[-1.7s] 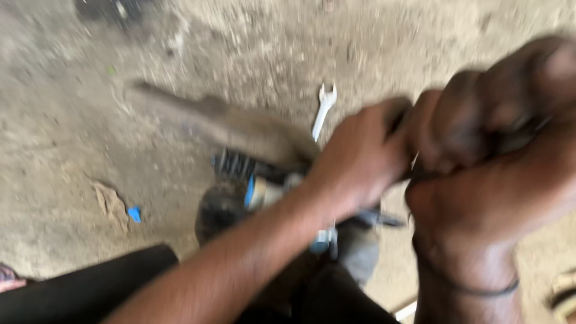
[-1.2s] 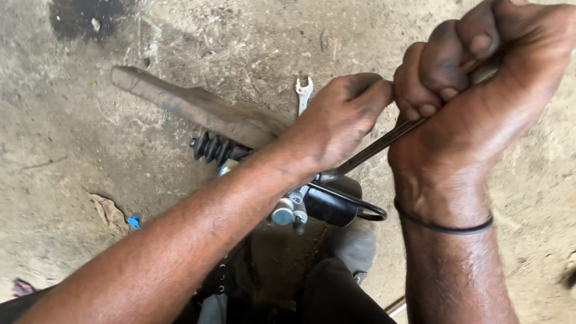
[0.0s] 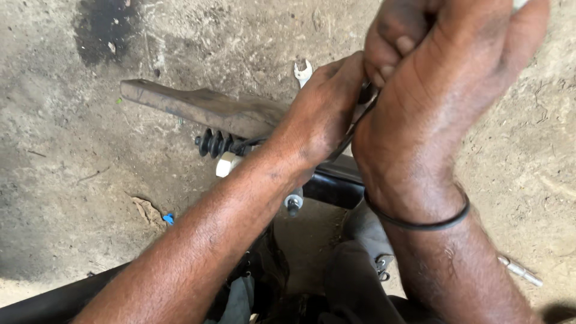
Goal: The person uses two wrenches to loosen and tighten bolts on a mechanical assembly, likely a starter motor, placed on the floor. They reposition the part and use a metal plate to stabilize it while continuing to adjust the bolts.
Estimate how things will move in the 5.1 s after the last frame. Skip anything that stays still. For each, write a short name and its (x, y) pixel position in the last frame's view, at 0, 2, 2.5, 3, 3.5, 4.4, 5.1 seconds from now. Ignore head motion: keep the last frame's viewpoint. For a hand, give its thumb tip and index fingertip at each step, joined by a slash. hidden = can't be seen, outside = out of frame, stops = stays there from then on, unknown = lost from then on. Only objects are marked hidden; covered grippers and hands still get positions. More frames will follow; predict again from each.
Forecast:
long offset ring wrench: (369, 110) hidden (361, 91) (417, 29) (389, 70) (385, 73) (370, 34)
small silver spanner: hidden hidden hidden (287, 82) (314, 73) (306, 94) (309, 90)
black and silver motor assembly with metal bracket: (292, 171) (292, 171) (292, 171) (280, 159) (295, 173) (290, 175) (290, 174)
left hand: (365, 48)/(390, 86) (400, 68)/(408, 63) (381, 74)/(373, 73) (311, 12)/(298, 40) (334, 34)/(325, 55) (323, 58)/(318, 75) (320, 58)/(311, 71)
right hand: outside/(447, 51) (400, 16)/(388, 44) outside/(385, 14) outside/(394, 42) (396, 54)/(368, 84) (392, 55)/(365, 98) (370, 26)/(348, 64)

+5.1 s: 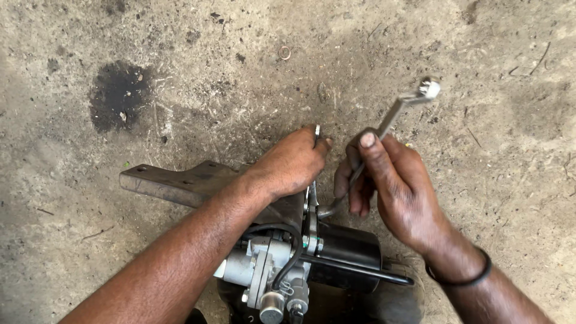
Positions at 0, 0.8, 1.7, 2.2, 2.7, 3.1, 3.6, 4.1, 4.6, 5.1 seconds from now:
long offset ring wrench: (373, 144) (351, 185) (323, 189) (300, 206) (336, 158) (337, 140) (317, 181) (321, 195) (261, 233) (275, 221)
small silver spanner: (314, 168) (312, 182) (310, 186) (302, 192) (309, 188) (308, 184) (279, 194) (225, 181) (228, 205) (211, 201)
black and silver motor assembly with metal bracket: (295, 236) (280, 262) (282, 259) (270, 266) (278, 266) (277, 261) (256, 270) (230, 287) (223, 277) (228, 286)
left hand: (326, 141)/(317, 146) (324, 171)/(317, 183) (319, 195)/(311, 193) (312, 191)/(304, 197) (307, 192)/(305, 197) (309, 188)/(304, 196) (292, 185)/(295, 187) (233, 170)/(250, 171) (232, 206)/(233, 198) (213, 203)/(216, 196)
right hand: (373, 142)/(351, 166) (335, 190)/(327, 208) (328, 167)/(316, 191) (329, 100)/(339, 87) (367, 75)/(375, 46) (361, 75)/(357, 60) (314, 137)/(308, 164) (319, 153)/(316, 176) (241, 231)/(259, 224) (259, 204)/(275, 194)

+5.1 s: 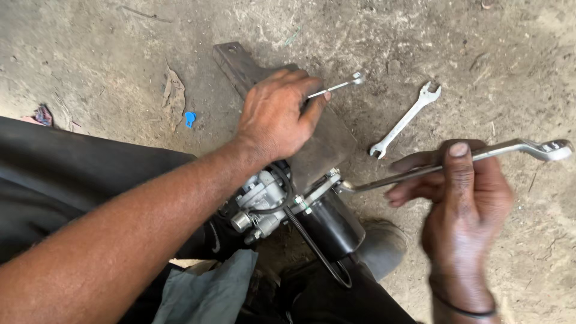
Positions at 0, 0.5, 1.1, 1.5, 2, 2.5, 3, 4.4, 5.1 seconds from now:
long offset ring wrench: (443, 167) (441, 176) (463, 166) (445, 172) (439, 169) (440, 159) (445, 159) (417, 172) (411, 157)
small silver spanner: (315, 94) (317, 99) (337, 107) (316, 96) (239, 59) (224, 60) (217, 56) hidden (227, 51)
black and silver motor assembly with metal bracket: (295, 187) (292, 185) (323, 195) (306, 196) (302, 193) (301, 192) (289, 182) (312, 170) (298, 177)
left hand: (321, 98)/(319, 92) (319, 107)/(315, 99) (332, 114)/(327, 108) (314, 102)/(303, 97) (257, 55)/(240, 73) (248, 53)/(244, 74) (242, 50)/(242, 70) (264, 44)/(253, 57) (251, 48)/(240, 63)
right hand: (462, 143)/(451, 142) (433, 197)/(482, 177) (447, 185)/(498, 164) (439, 190)/(503, 173) (428, 186)/(495, 171) (423, 177)/(470, 141) (427, 177)/(458, 152) (390, 188)/(460, 197) (401, 171)/(425, 152)

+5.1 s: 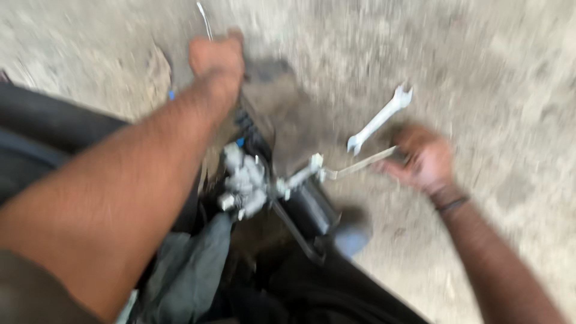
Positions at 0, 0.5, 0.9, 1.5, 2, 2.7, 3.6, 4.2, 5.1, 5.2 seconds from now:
long offset ring wrench: (383, 155) (415, 162) (412, 147) (377, 151) (409, 163) (388, 174) (385, 166) (400, 171) (385, 151) (376, 159)
small silver spanner: (210, 36) (212, 39) (211, 35) (204, 33) hidden hidden (196, 44) (201, 38) (209, 29) (209, 35)
black and silver motor assembly with metal bracket: (279, 171) (279, 174) (281, 178) (272, 172) (274, 172) (278, 171) (268, 181) (273, 172) (279, 175) (276, 177)
left hand: (236, 37)/(222, 50) (236, 35)/(223, 50) (238, 34)/(224, 46) (233, 27)/(221, 45) (233, 29)/(220, 44) (235, 33)/(223, 49) (226, 33)/(214, 50) (217, 63)/(218, 56) (238, 29)/(230, 49) (236, 29)/(227, 49)
right hand: (374, 167)/(394, 151) (399, 185)/(465, 179) (399, 170)/(454, 149) (375, 165)/(390, 142) (405, 186)/(465, 179) (375, 183)/(433, 194) (382, 177)/(403, 162) (391, 188)/(459, 190) (369, 156)/(394, 142) (368, 161)/(386, 145)

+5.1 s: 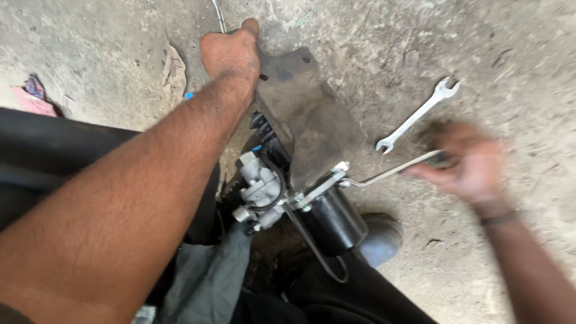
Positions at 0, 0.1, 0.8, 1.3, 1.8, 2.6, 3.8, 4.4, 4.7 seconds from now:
long offset ring wrench: (416, 161) (405, 168) (456, 180) (448, 166) (437, 186) (433, 198) (431, 208) (404, 170) (451, 180)
left hand: (253, 28)/(246, 50) (252, 28)/(244, 50) (250, 39)/(238, 48) (249, 24)/(238, 40) (256, 31)/(247, 50) (255, 31)/(245, 50) (255, 27)/(242, 41) (258, 23)/(247, 43) (251, 28)/(237, 41)
right hand: (397, 167)/(428, 151) (396, 171)/(418, 153) (450, 190)/(499, 188) (445, 191)/(509, 175) (433, 191)/(461, 179) (425, 218)/(505, 238) (428, 222)/(509, 254) (400, 169)/(423, 149) (452, 195)/(504, 190)

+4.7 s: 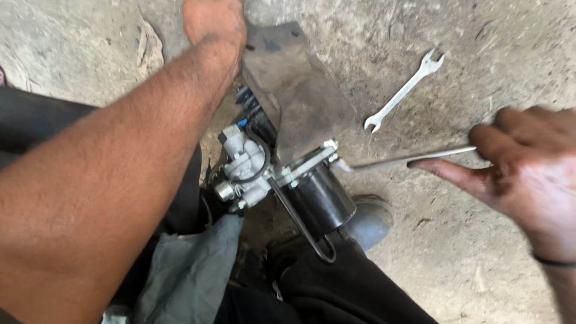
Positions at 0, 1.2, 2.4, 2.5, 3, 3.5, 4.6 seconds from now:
long offset ring wrench: (445, 152) (446, 146) (445, 149) (439, 142) (417, 136) (442, 145) (436, 155)
right hand: (445, 167)/(499, 161) (441, 163)/(502, 161) (427, 159)/(489, 162) (421, 164)/(496, 167) (398, 145)/(441, 130) (432, 166)/(500, 159) (432, 170)/(489, 170)

